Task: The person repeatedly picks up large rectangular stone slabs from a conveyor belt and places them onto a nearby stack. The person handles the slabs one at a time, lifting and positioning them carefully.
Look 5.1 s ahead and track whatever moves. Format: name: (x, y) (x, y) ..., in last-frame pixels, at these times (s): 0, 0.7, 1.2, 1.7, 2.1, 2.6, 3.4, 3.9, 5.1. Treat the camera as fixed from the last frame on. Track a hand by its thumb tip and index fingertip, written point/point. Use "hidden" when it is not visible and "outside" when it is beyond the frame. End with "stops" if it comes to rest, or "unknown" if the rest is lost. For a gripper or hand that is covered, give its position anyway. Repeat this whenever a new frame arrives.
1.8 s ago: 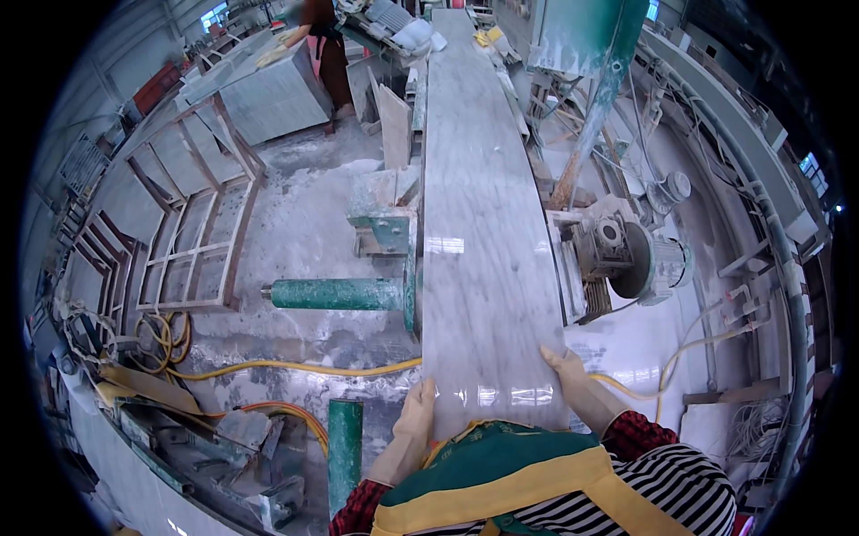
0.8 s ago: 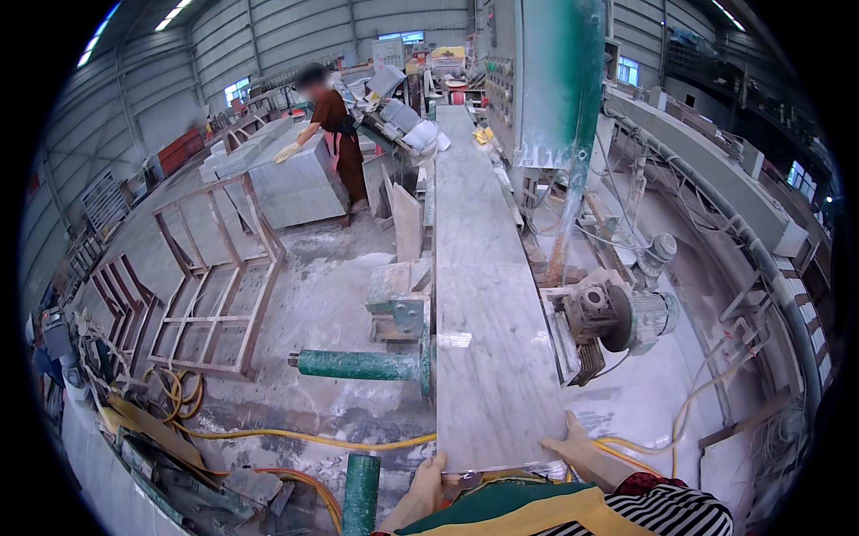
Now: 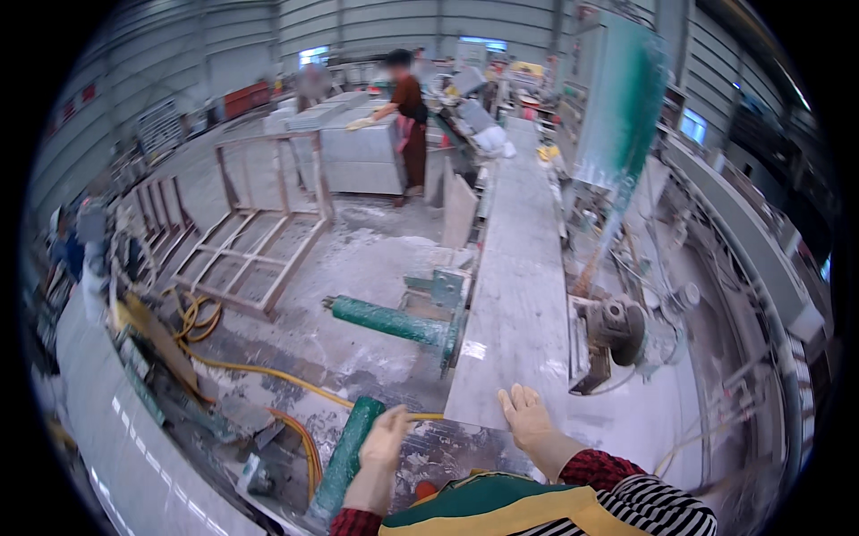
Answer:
white-grey marble slab: (515, 343) (522, 343) (523, 330) (524, 326) (525, 323) (524, 320) (521, 316) (526, 315) (527, 310)
left hand: (402, 415)/(402, 409) outside outside outside outside outside outside outside outside
right hand: (517, 423)/(504, 392) (514, 411)/(505, 382) (517, 408)/(507, 375) (519, 406)/(509, 372) (518, 398)/(509, 369) stops

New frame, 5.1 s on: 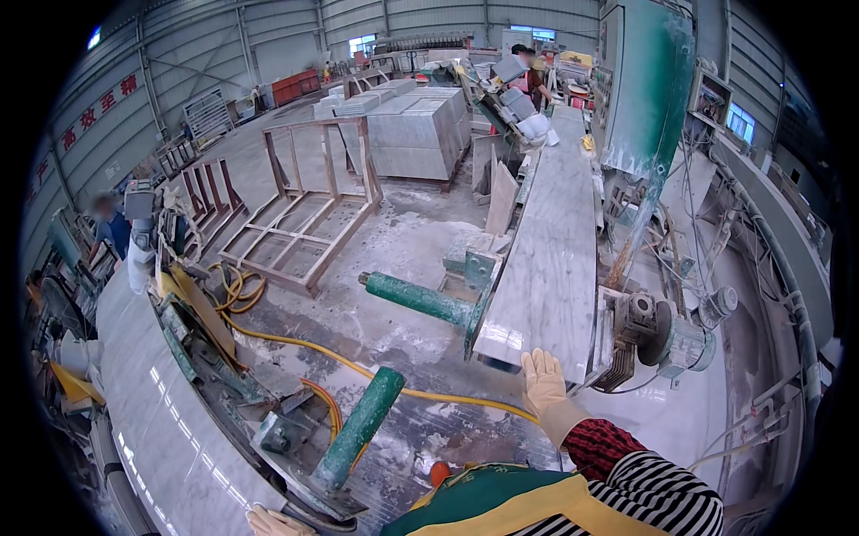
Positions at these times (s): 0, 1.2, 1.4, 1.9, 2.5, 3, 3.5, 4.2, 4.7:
white-grey marble slab: (199, 493) outside outside outside outside outside outside outside outside
left hand: (270, 511)/(258, 508) (285, 515)/(264, 508) (285, 511)/(265, 504) (290, 518)/(274, 505) outside outside (207, 529)/(192, 515) stops
right hand: (530, 380)/(527, 355) (520, 420)/(509, 391) (504, 478)/(493, 460) (439, 524)/(435, 515) outside outside outside outside outside

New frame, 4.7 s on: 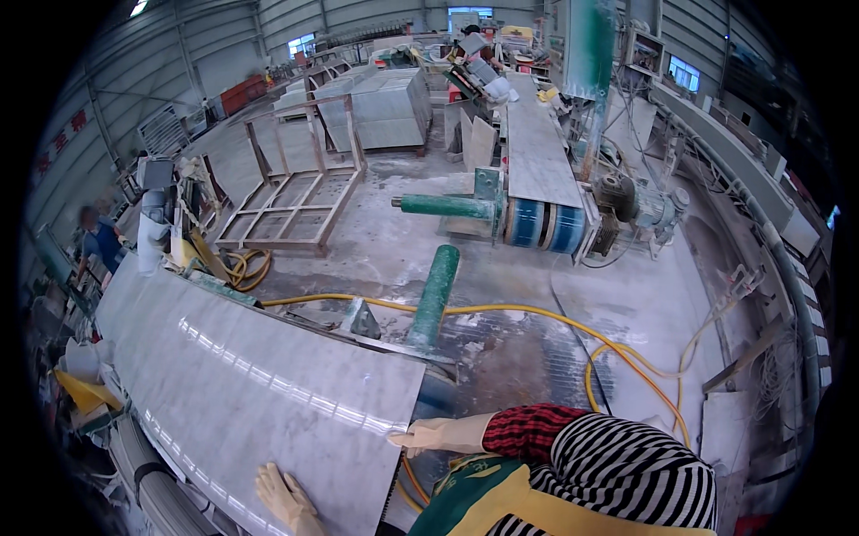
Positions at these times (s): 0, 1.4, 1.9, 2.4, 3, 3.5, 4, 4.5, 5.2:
white-grey marble slab: (344, 437) (351, 436) (354, 437) (356, 438) (357, 440) (359, 440) stops
left hand: (285, 478)/(269, 466) (289, 481)/(274, 471) (292, 482)/(276, 471) (293, 483)/(278, 472) (295, 484)/(280, 473) (297, 485)/(282, 474) (300, 486)/(284, 475) stops
right hand: (388, 440)/(407, 453) (394, 444)/(415, 456) (398, 442)/(416, 454) (400, 440)/(421, 452) (404, 443)/(421, 454) (406, 443)/(424, 455) (411, 443)/(425, 457) (409, 453)/(421, 461) (411, 459)/(428, 464)

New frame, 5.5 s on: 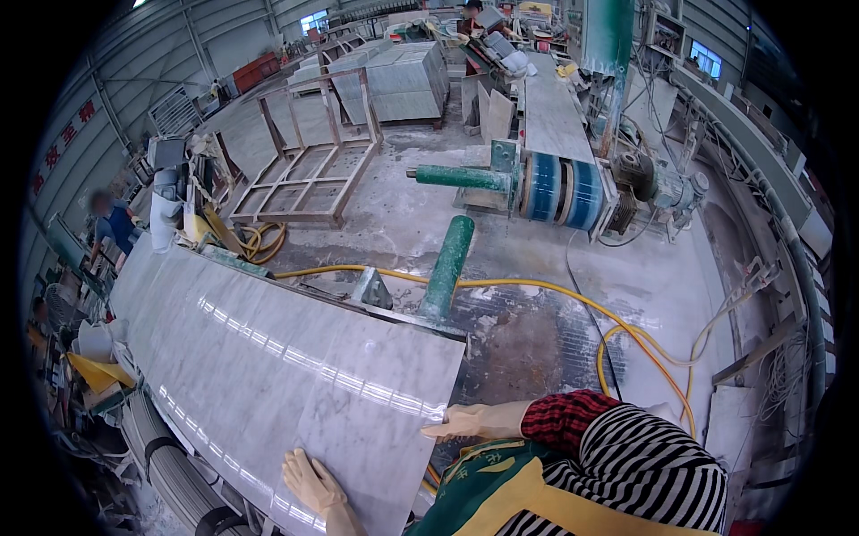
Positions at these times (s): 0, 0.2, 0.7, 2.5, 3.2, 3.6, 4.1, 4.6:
white-grey marble slab: (376, 414) (377, 415) (378, 420) (401, 410) (503, 231) (560, 225) (564, 224) (565, 206)
left hand: (315, 464)/(297, 453) (316, 464)/(299, 453) (318, 466)/(302, 455) (324, 491)/(311, 497) (434, 273)/(425, 289) (512, 231)/(514, 247) (520, 225)/(518, 240) (523, 211)/(522, 224)
right hand: (421, 433)/(438, 441) (422, 434)/(444, 440) (428, 435)/(441, 437) (474, 427)/(455, 426) (551, 231)/(544, 230) (586, 213)/(585, 207) (599, 228)/(590, 211) (596, 235)/(594, 244)

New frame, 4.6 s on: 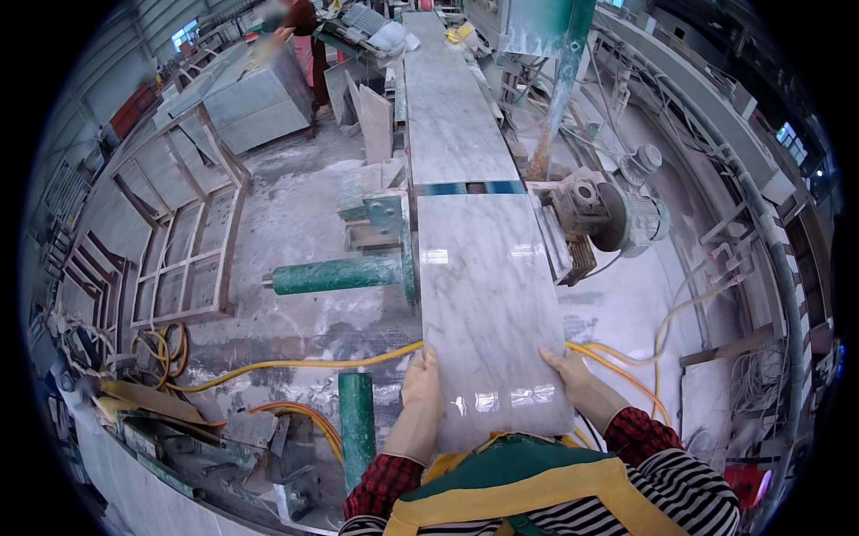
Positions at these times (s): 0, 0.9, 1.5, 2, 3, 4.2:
white-grey marble slab: (491, 308) (479, 282) (482, 276) (479, 268) (480, 274) (474, 269)
left hand: (429, 348)/(433, 350) (426, 322)/(430, 327) (422, 317)/(427, 320) (424, 315)/(426, 317) (437, 366)/(451, 374) outside
right hand: (542, 350)/(538, 346) (535, 321)/(536, 318) (533, 313)/(534, 315) (534, 310)/(537, 311) (535, 374)/(548, 333) (511, 351)/(493, 325)

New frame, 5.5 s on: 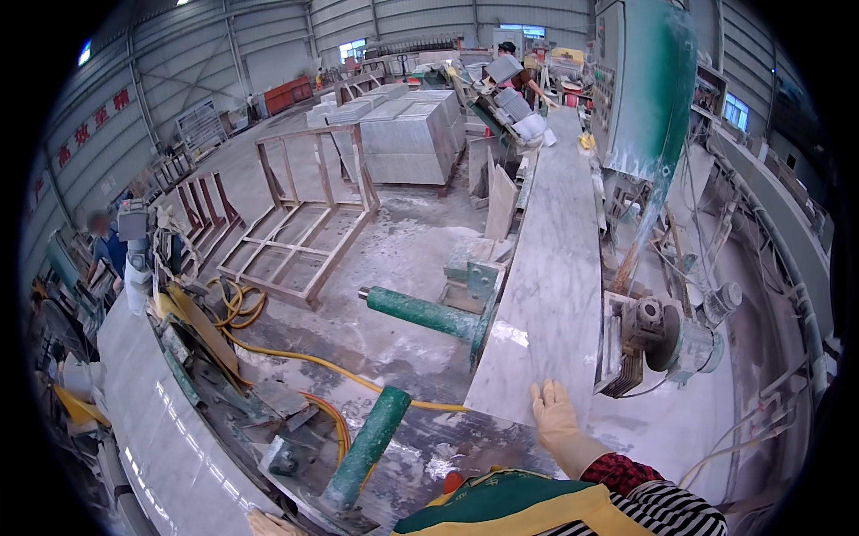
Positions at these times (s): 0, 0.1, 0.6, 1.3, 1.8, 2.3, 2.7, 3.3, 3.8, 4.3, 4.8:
white-grey marble slab: (544, 338) (541, 338) (541, 334) (545, 328) (545, 325) (545, 323) (548, 321) (546, 316) (547, 313) stops
right hand: (541, 420)/(536, 386) (541, 422)/(535, 385) (540, 411)/(535, 383) (537, 406)/(536, 380) (534, 407)/(537, 376) (531, 410)/(537, 376) (536, 402)/(536, 375) (535, 414)/(535, 380) (537, 407)/(538, 376) stops

